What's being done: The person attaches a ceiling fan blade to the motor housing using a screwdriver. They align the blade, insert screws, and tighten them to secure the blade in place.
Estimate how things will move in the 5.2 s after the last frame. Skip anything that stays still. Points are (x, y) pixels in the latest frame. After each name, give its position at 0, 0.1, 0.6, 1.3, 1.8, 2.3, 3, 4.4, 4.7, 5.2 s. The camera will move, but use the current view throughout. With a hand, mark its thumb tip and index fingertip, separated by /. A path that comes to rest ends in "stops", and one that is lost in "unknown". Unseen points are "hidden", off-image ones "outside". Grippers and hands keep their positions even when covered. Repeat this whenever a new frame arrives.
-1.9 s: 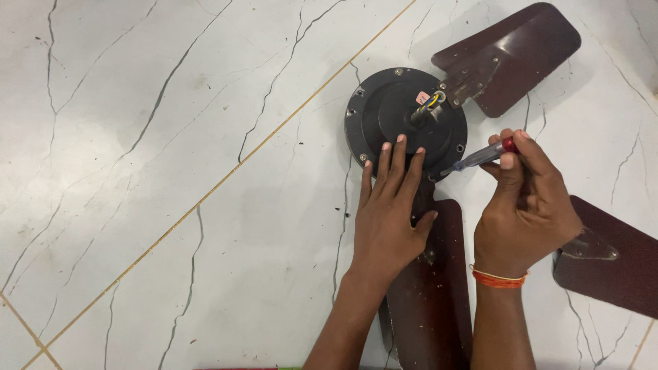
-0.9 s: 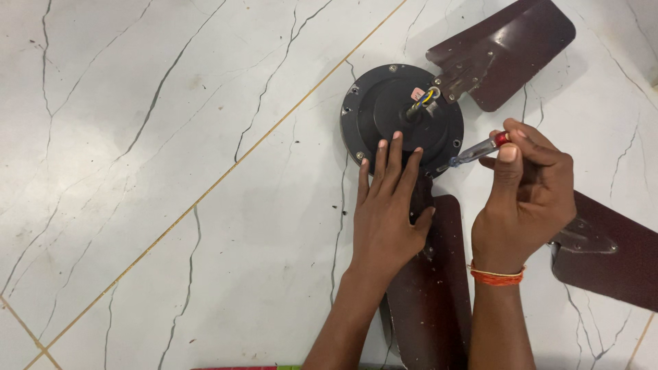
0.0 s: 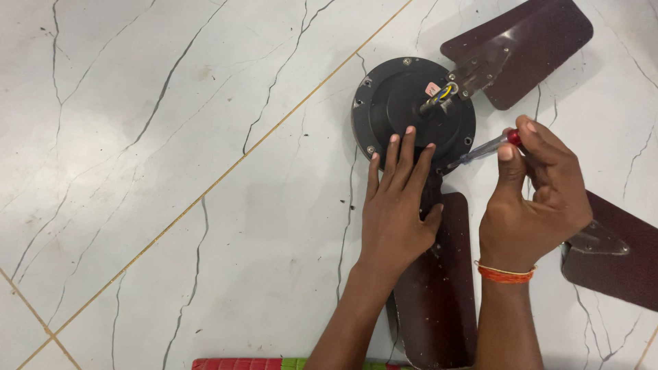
clear screwdriver with red cap: (483, 150) (483, 156) (483, 153) (479, 155) (482, 150) (476, 157) (472, 163) (476, 158) (477, 151) (476, 157)
right hand: (505, 137)/(521, 133) (500, 140)/(529, 147) (507, 146)/(528, 144) (486, 151)/(520, 144) (502, 139)/(519, 143) (488, 146)/(515, 135) (483, 140)/(521, 147) (490, 141)/(520, 149) (501, 143)/(511, 129) (491, 141)/(521, 144)

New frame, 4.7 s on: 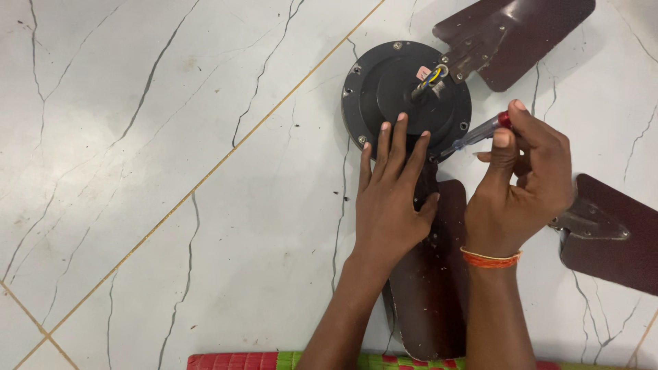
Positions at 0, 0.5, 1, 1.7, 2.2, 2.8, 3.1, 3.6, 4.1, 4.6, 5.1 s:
clear screwdriver with red cap: (476, 136) (475, 142) (479, 135) (481, 143) (484, 144) (482, 140) (476, 145) (468, 149) (475, 145) (485, 132) (490, 136)
right hand: (502, 126)/(512, 111) (490, 124)/(523, 126) (501, 122)/(524, 119) (497, 124)/(531, 135) (503, 125)/(534, 136) (495, 125)/(528, 116) (490, 127)/(517, 120) (478, 130)/(502, 131) (485, 126)/(509, 129) (496, 127)/(517, 87) (486, 129)/(522, 103)

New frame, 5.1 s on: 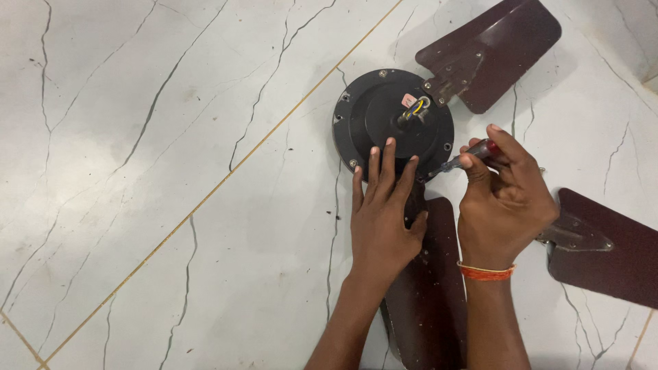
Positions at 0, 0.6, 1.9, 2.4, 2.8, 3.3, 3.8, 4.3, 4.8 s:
clear screwdriver with red cap: (465, 158) (457, 159) (554, 175) (498, 173) (472, 173) (494, 178) (517, 193) (599, 277) (580, 260)
black ceiling fan motor with blades: (393, 125) (393, 125) (392, 135) (400, 135) (406, 144) stops
left hand: (424, 216)/(415, 156) (425, 217)/(416, 157) (416, 220)/(428, 165) (433, 226)/(437, 168) (457, 226)/(445, 168) (448, 226)/(419, 166) (449, 233)/(428, 173) (508, 291)/(540, 234) (500, 275)/(526, 226)
right hand: (461, 152)/(489, 129) (447, 151)/(481, 131) (593, 176)/(591, 162) (497, 149)/(523, 129) (460, 163)/(472, 135) (484, 163)/(497, 139) (513, 190)/(516, 162) (588, 256)/(597, 248) (560, 235)/(578, 239)

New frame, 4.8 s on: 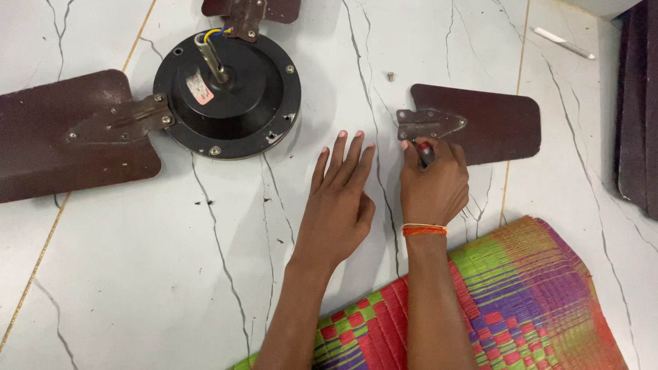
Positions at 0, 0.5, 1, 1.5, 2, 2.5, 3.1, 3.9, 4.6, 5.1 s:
clear screwdriver with red cap: (429, 161) (416, 165) (371, 165) (359, 169) (365, 160) (363, 157) (359, 162) stops
brown fan blade with bracket: (472, 124) (472, 124) (472, 124) (472, 124) (472, 124) (472, 124) (469, 128) (490, 121) (438, 125) (406, 122)
small metal screw: (403, 136) (401, 145) (350, 146) (345, 152) (342, 157) (342, 157) (342, 157) (342, 157) hidden hidden
left hand: (361, 199)/(369, 144) (354, 192)/(357, 139) (348, 182)/(343, 134) (339, 186)/(328, 142) (343, 191)/(326, 146) (346, 191)/(324, 145) (345, 184)/(325, 140) (336, 178)/(326, 136) (335, 181)/(330, 131) (344, 166)/(342, 127)
right hand: (407, 144)/(421, 143) (400, 150)/(414, 150) (355, 158)/(358, 143) (351, 161)/(346, 144) (359, 157)/(358, 137) (356, 150)/(362, 132) (392, 150)/(425, 120) (455, 132)/(472, 110) (460, 155)/(423, 144) (392, 146)/(372, 151)

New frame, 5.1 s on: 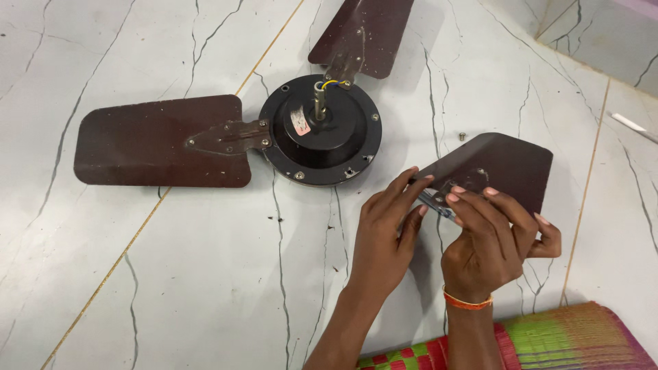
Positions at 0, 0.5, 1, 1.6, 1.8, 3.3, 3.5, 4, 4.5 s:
black ceiling fan motor with blades: (320, 129) (320, 129) (320, 129) (320, 129) (320, 129) (314, 125) (312, 124) (308, 125) (305, 123)
brown fan blade with bracket: (491, 180) (473, 178) (467, 156) (461, 167) (458, 174) (443, 179) (441, 178) (441, 174) (434, 171)
left hand: (424, 209)/(428, 176) (390, 210)/(410, 181) (371, 188)/(379, 178) (361, 186)/(368, 169) (343, 190)/(351, 172) (349, 208)/(336, 165) (347, 209)/(338, 165) (352, 217)/(347, 165) (351, 192)/(344, 159)
right hand: (473, 198)/(453, 200) (408, 213)/(408, 212) (488, 198)/(575, 196) (496, 195)/(491, 176) (500, 197)/(494, 179) (477, 196)/(470, 195) (473, 194)/(471, 194) (484, 198)/(478, 189) (493, 196)/(488, 177)

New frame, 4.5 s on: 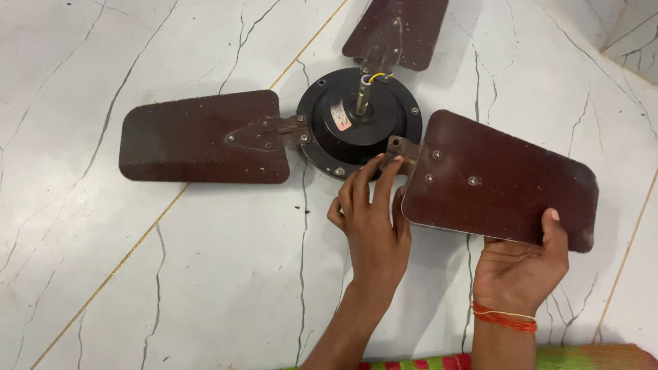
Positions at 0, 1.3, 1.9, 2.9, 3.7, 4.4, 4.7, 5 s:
brown fan blade with bracket: (496, 181) (506, 181) (507, 188) (498, 184) (504, 192) (501, 180) stops
left hand: (400, 196)/(397, 162) (379, 180)/(374, 160) (362, 190)/(335, 155) (376, 209)/(372, 163) (384, 212)/(392, 165) (399, 212)/(395, 162) (405, 214)/(400, 162) (405, 215)/(400, 161)
right hand: (554, 213)/(548, 192) (551, 208)/(547, 181) (553, 210)/(546, 198) (554, 214)/(534, 194) (551, 218)/(567, 211) (544, 215)/(586, 207) (547, 215)/(591, 203) (546, 216)/(591, 209)

